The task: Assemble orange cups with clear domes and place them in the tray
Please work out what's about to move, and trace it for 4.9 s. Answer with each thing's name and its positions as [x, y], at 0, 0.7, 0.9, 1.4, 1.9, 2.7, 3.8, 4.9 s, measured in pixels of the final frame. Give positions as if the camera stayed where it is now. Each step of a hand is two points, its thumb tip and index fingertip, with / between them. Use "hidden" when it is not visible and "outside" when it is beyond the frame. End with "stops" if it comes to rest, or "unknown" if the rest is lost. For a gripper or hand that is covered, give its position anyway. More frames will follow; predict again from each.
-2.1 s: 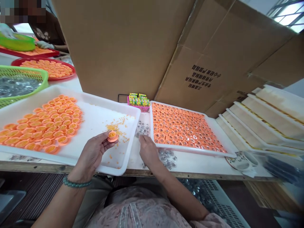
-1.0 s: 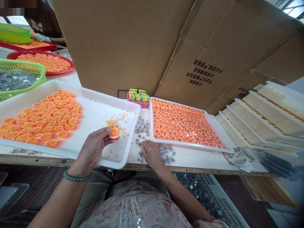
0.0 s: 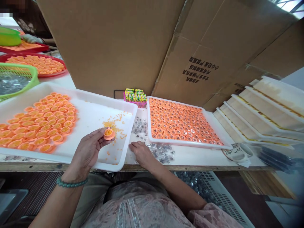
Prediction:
orange cup: [109, 134] [109, 134] [109, 134] [110, 134] [108, 134] [108, 135] [154, 109] hidden
clear plastic dome: hidden hidden hidden [133, 139] [120, 137] [109, 133] hidden hidden
right hand: [135, 151]/[131, 149] [135, 151]/[133, 147] [135, 151]/[134, 151] [134, 139]/[135, 135] [121, 136]/[122, 132] [110, 132]/[109, 130] [155, 108]/[154, 109] [175, 98]/[174, 99]

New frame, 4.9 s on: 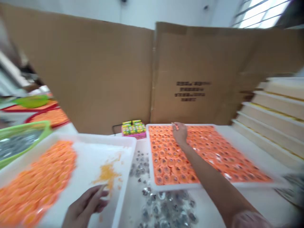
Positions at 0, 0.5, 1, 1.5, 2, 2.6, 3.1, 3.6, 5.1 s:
orange cup: hidden hidden [68, 178] [80, 176] [86, 195] [85, 196] [86, 195] [85, 197] [94, 193]
small thin stick: [105, 187] [98, 200] [87, 203] hidden hidden hidden hidden [109, 202] hidden
left hand: [102, 190]/[105, 189] [96, 198]/[101, 205] [84, 201]/[91, 212] [71, 197]/[79, 191] [83, 195]/[91, 187] [82, 196]/[85, 190] [87, 198]/[93, 183] [83, 197]/[89, 185] [92, 193]/[96, 187]
right hand: [173, 125]/[172, 124] [70, 172]/[64, 172] [70, 178]/[65, 179] [84, 178]/[78, 175] [89, 200]/[80, 193] [90, 199]/[87, 201] [92, 201]/[88, 205] [107, 204]/[106, 206] [137, 200]/[133, 191]

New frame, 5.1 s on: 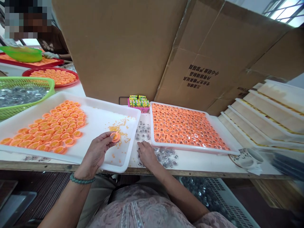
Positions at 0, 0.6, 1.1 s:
clear plastic dome: hidden [139, 145] [123, 140]
left hand: [115, 135]/[116, 134] [116, 135]/[117, 134] [110, 133]/[114, 131]
right hand: [141, 150]/[137, 145] [140, 147]/[138, 142] [122, 137]/[123, 136]

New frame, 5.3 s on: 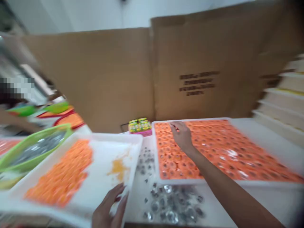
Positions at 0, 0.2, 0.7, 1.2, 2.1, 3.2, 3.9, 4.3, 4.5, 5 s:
orange cup: hidden hidden hidden [85, 178] [97, 185] [97, 190] [104, 190] stops
left hand: [125, 198]/[124, 188] [113, 196]/[116, 192] [75, 179]/[75, 176] [87, 178]/[83, 171] [101, 186]/[100, 179] [100, 195]/[101, 183] [102, 181]/[106, 182] [101, 183]/[106, 182] [98, 181]/[108, 180] [100, 184]/[107, 182]
right hand: [169, 126]/[167, 125] [119, 177]/[116, 179] [104, 194]/[107, 199] [106, 193]/[109, 199] [106, 193]/[105, 189] [114, 190]/[108, 186] [144, 188]/[143, 187] [143, 188]/[140, 185] [140, 187]/[137, 180] [115, 192]/[104, 182]

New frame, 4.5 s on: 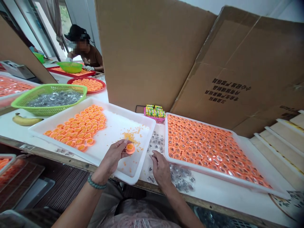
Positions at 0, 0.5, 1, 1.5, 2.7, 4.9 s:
orange cup: [130, 148] [131, 149] [130, 148] [129, 148] [129, 147] [150, 152]
clear plastic dome: hidden hidden hidden hidden [137, 148] [150, 152]
left hand: [129, 140]/[132, 143] [131, 143]/[133, 144] [135, 150]/[133, 144] stops
right hand: [154, 157]/[152, 152] [140, 153]/[131, 143] [146, 151]/[136, 140] [146, 152]/[135, 141] [137, 143]/[137, 141] [150, 157]/[150, 151]

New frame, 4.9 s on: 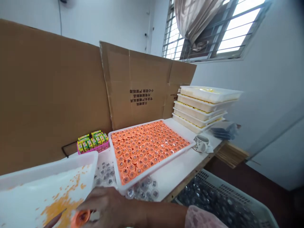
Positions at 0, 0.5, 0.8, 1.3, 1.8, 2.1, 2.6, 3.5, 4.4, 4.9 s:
right hand: [81, 227]/[81, 216] [147, 127]/[147, 125] [145, 126]/[146, 124] [77, 152]/[73, 154] outside outside outside outside [49, 227]/outside [99, 208]/[96, 212]

